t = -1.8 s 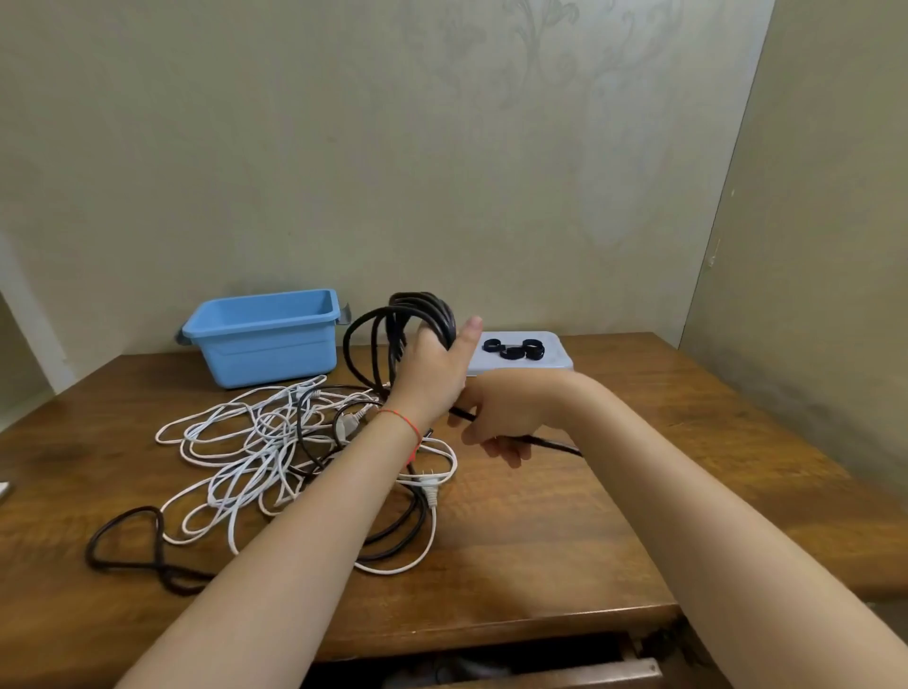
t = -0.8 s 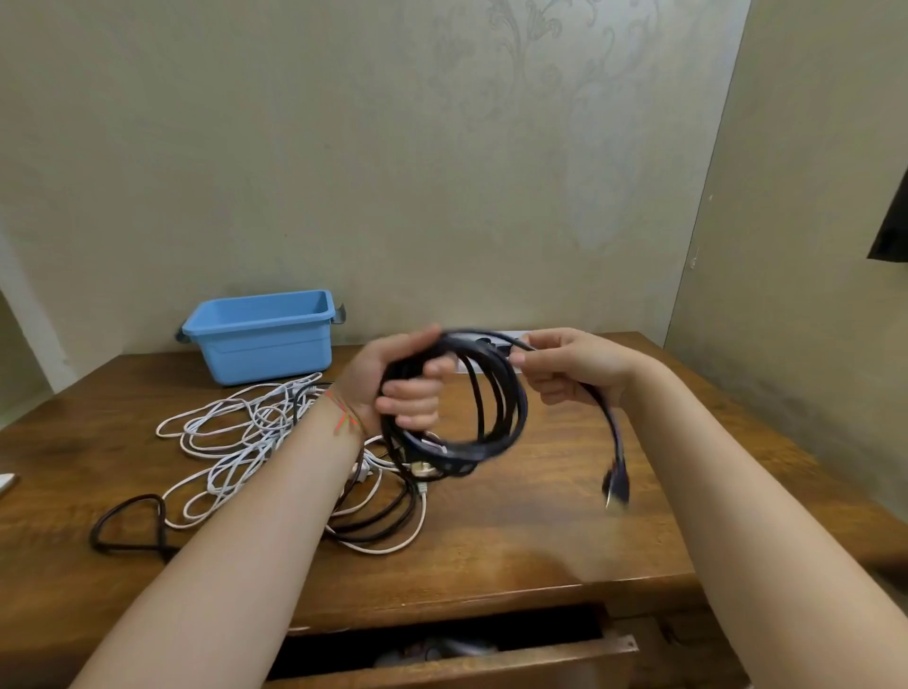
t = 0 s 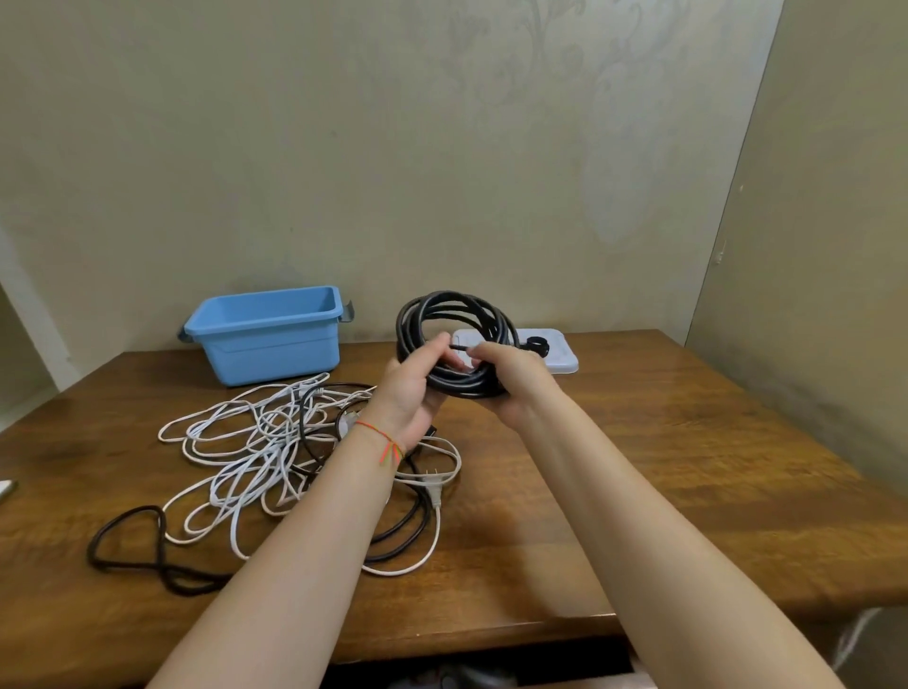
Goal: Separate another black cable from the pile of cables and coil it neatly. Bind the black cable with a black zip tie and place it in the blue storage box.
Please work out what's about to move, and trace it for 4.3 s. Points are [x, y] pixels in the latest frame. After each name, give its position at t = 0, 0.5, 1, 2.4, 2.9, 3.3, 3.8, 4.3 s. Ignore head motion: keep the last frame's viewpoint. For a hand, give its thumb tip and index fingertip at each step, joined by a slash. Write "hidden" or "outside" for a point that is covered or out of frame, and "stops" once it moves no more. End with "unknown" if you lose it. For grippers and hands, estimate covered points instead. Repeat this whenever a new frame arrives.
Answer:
thick black HDMI cable: [455, 342] [469, 414] [483, 390] [480, 421] [481, 417] [460, 381] [503, 383] [512, 425]
left hand: [451, 337]/[458, 355] [459, 384]/[456, 382] [454, 374]/[456, 357] [468, 397]/[465, 384] [465, 380]/[450, 379] [429, 367]/[416, 372] [478, 335]/[483, 364] [503, 395]/[508, 392]
right hand: [470, 347]/[468, 352] [472, 379]/[467, 336] [499, 365]/[500, 370] [486, 374]/[487, 361] [477, 383]/[501, 364] [465, 389]/[466, 392] [516, 371]/[519, 375] [503, 395]/[515, 374]

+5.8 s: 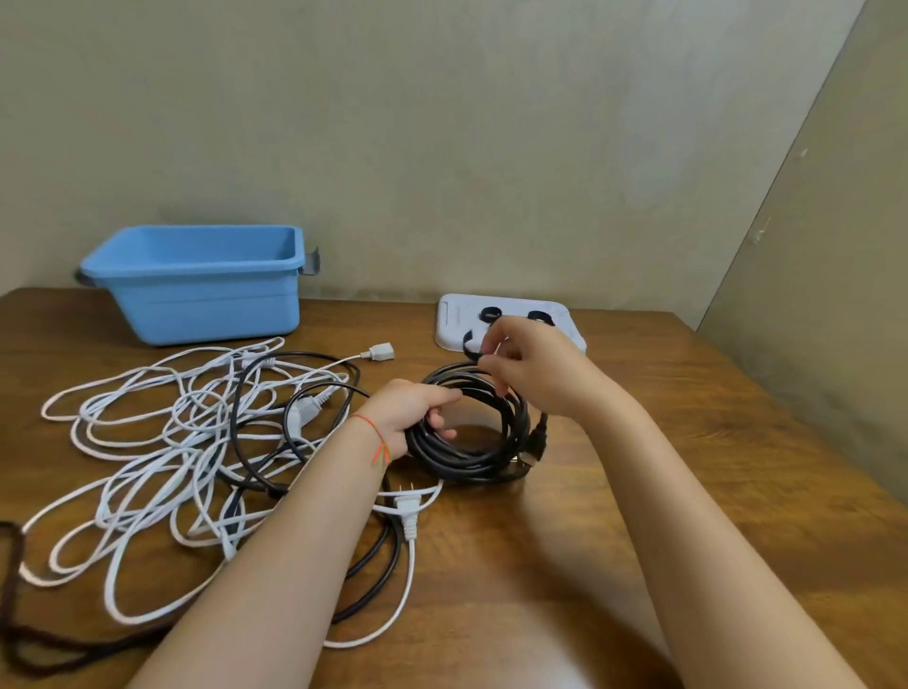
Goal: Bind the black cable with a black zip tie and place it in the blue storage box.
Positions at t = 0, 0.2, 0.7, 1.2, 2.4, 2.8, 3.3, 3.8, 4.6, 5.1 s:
thick black HDMI cable: [471, 423] [468, 425] [484, 415] [475, 398] [475, 422] [480, 450] [484, 453] [486, 459] [478, 444] [474, 434]
black strap cable tie: [491, 314] [491, 314] [491, 314] [487, 314] [493, 310] [481, 356] [485, 354] [507, 354] [492, 364] [473, 360]
black strap cable tie: [472, 345] [462, 359] [505, 323] [499, 329] stops
left hand: [463, 396]/[458, 401] [464, 375]/[456, 390] [460, 349]/[469, 373] [466, 351]/[471, 371] [449, 356]/[465, 387] [472, 362]/[481, 352] [482, 364]/[491, 370] [495, 375]/[478, 364] [467, 379]/[480, 380] [466, 361]/[467, 364]
right hand: [485, 353]/[484, 353] [474, 360]/[466, 357] [530, 324]/[517, 322] [500, 297]/[495, 300] [496, 306]/[492, 312] [487, 356]/[476, 355] [496, 349]/[488, 345] [509, 341]/[523, 344] [495, 357]/[491, 353] [486, 359]/[480, 345]

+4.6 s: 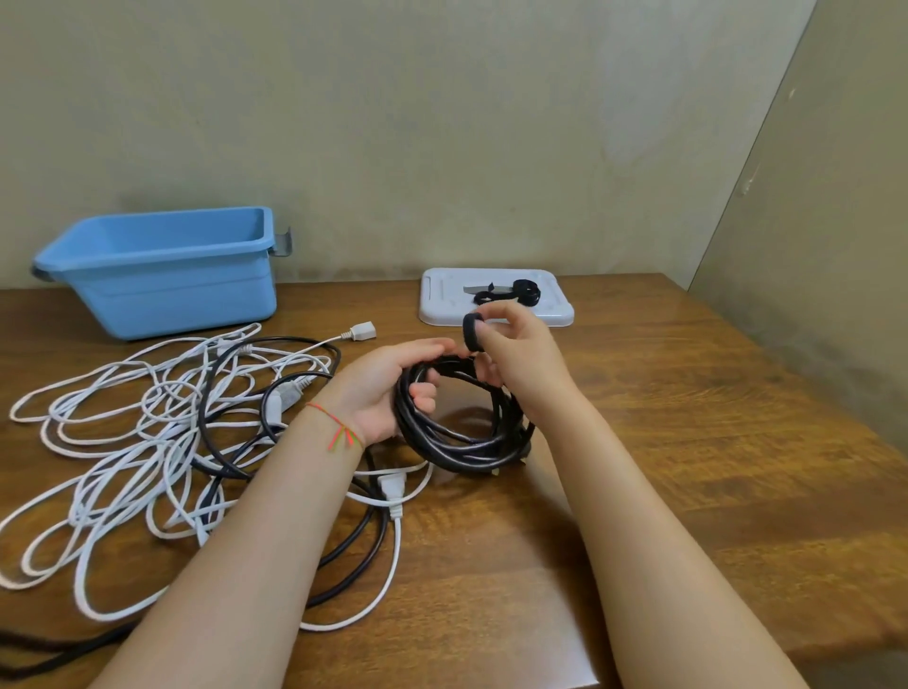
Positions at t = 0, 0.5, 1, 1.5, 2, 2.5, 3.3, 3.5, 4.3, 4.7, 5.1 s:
thick black HDMI cable: [463, 415] [458, 405] [458, 408] [453, 399] [456, 400] [455, 404] [460, 408] [458, 402] [446, 403] stops
black strap cable tie: [472, 332] [453, 329] [452, 331] [463, 326] [512, 369] [456, 355] [460, 336] [460, 380] [434, 375] hidden hidden
left hand: [447, 349]/[461, 350] [445, 331]/[447, 334] [444, 335]/[451, 344] [433, 347]/[442, 344] [438, 356]/[431, 340] [449, 348]/[448, 342] [449, 373]/[448, 329] [434, 368]/[435, 338] [429, 331]/[437, 342] [416, 330]/[439, 339] [430, 328]/[427, 316]
right hand: [475, 324]/[471, 322] [464, 327]/[458, 312] [470, 308]/[475, 315] [493, 299]/[503, 308] [493, 292]/[492, 314] [473, 347]/[446, 299] [464, 338]/[456, 273] [463, 327]/[469, 310] [450, 363]/[437, 368] [467, 357]/[455, 374] [445, 351]/[456, 323]

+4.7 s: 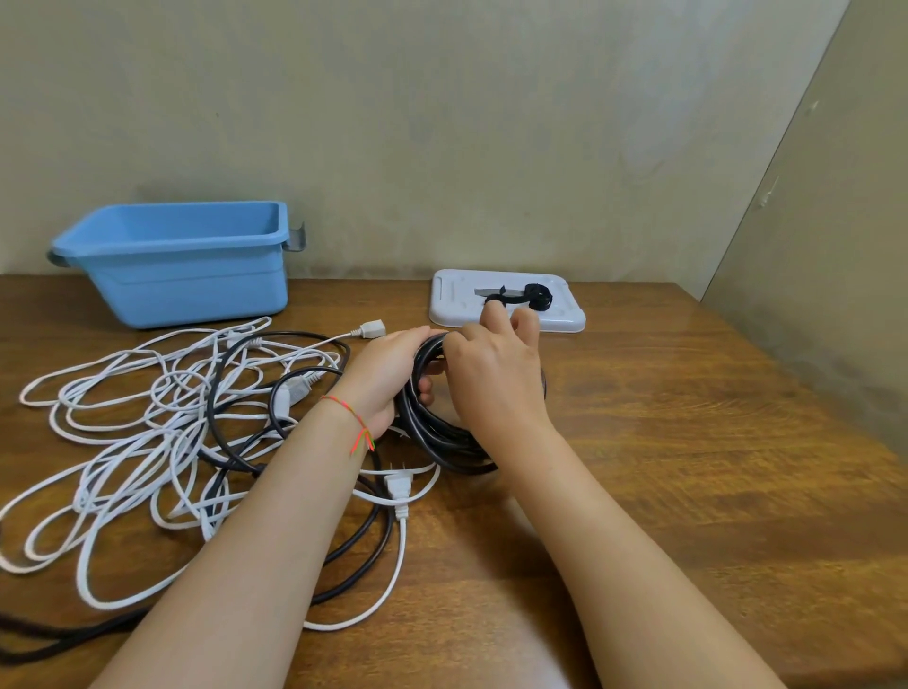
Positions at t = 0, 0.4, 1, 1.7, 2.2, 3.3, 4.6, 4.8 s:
thick black HDMI cable: [457, 408] [460, 409] [464, 414] [472, 419] [473, 421] [475, 398] [474, 406] [474, 406]
black strap cable tie: hidden hidden hidden [495, 347] [494, 341] [466, 310] [483, 313] [481, 313]
left hand: [428, 329]/[450, 339] [443, 327]/[439, 315] [458, 328]/[459, 331] [472, 350]/[471, 342] [476, 354]/[474, 345] [472, 331]/[465, 315] [471, 346]/[470, 326] [480, 348]/[472, 329]
right hand: [479, 358]/[467, 375] [456, 352]/[469, 324] [473, 343]/[484, 328] [464, 359]/[499, 346] [499, 323]/[502, 320] [473, 347]/[467, 310] [487, 326]/[484, 321] [485, 326]/[485, 318]

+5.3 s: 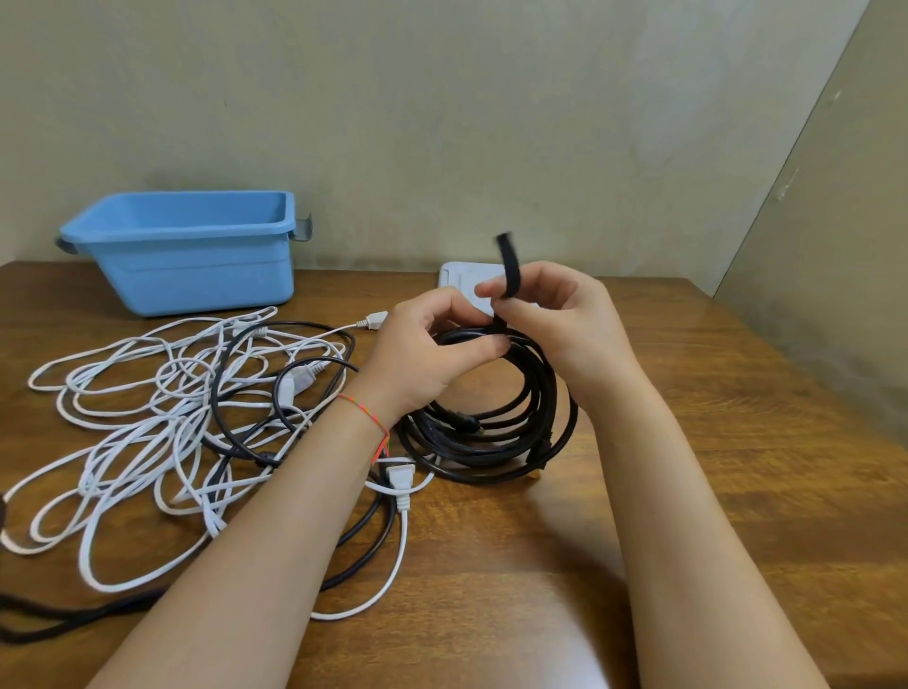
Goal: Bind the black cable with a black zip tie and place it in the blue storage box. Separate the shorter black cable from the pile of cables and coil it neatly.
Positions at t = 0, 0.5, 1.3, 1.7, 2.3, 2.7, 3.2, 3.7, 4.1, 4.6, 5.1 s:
thick black HDMI cable: [485, 405] [490, 412] [490, 412] [470, 392] [466, 385] [471, 397] [480, 403] [456, 303] [378, 241] [189, 145] [175, 196]
black strap cable tie: [508, 280] [508, 296] [511, 356] [478, 326] [458, 311] [459, 332] [487, 346] hidden hidden hidden hidden
left hand: [501, 344]/[485, 329] [494, 333]/[487, 338] [504, 365]/[507, 333] [469, 332]/[459, 310] [459, 317]/[448, 307] [453, 320]/[463, 316] [485, 332]/[478, 325] [398, 256]/[417, 264] [304, 218]/[322, 231] [128, 150]/[139, 189] [127, 183]/[106, 141]
right hand: [501, 309]/[490, 296] [490, 310]/[493, 306] [511, 312]/[513, 345] [499, 325]/[478, 311] [463, 338]/[469, 335] [470, 321]/[466, 317] [479, 311]/[488, 313] [487, 280]/[479, 284] [410, 195]/[405, 228] [212, 101]/[235, 118] [155, 174]/[168, 186]

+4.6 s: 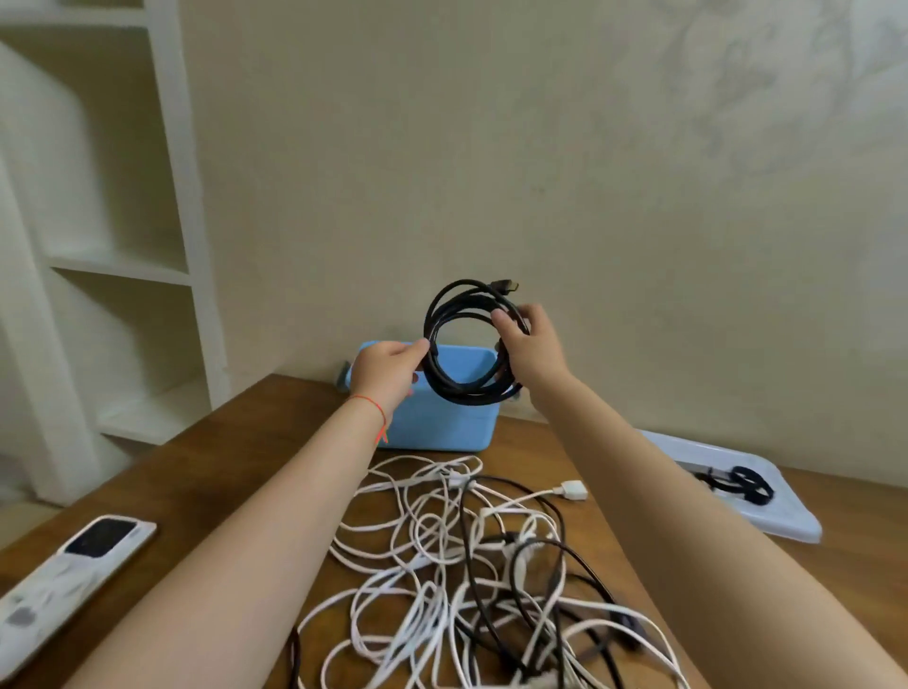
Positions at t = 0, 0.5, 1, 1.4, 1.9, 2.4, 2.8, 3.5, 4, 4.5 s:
thick black HDMI cable: [475, 342] [423, 356] [432, 384] [435, 383] [415, 377] stops
shorter black power cable: [532, 582] [532, 582] [532, 582] [532, 582] [532, 582] [612, 577] [709, 581] [756, 593] [782, 550] [698, 581]
white power cable with plug: [589, 632] [589, 632] [589, 632] [589, 632] [589, 632] [564, 655] [565, 656] [579, 660] [602, 603] [560, 640]
left hand: [428, 339]/[426, 366] [394, 345]/[386, 313] [411, 371]/[405, 374] [414, 364]/[405, 364] [506, 466]/[513, 480] [607, 534]/[608, 507] [669, 562]/[666, 578] [688, 571]/[681, 603] [720, 472]/[703, 490] [599, 513]/[593, 502]
right hand: [497, 311]/[504, 318] [410, 337]/[412, 343] [429, 368]/[444, 376] [449, 368]/[459, 382] [543, 479]/[537, 487] [672, 484]/[661, 482] outside [887, 545]/[851, 543] [731, 491]/[706, 474] [792, 584]/[794, 609]

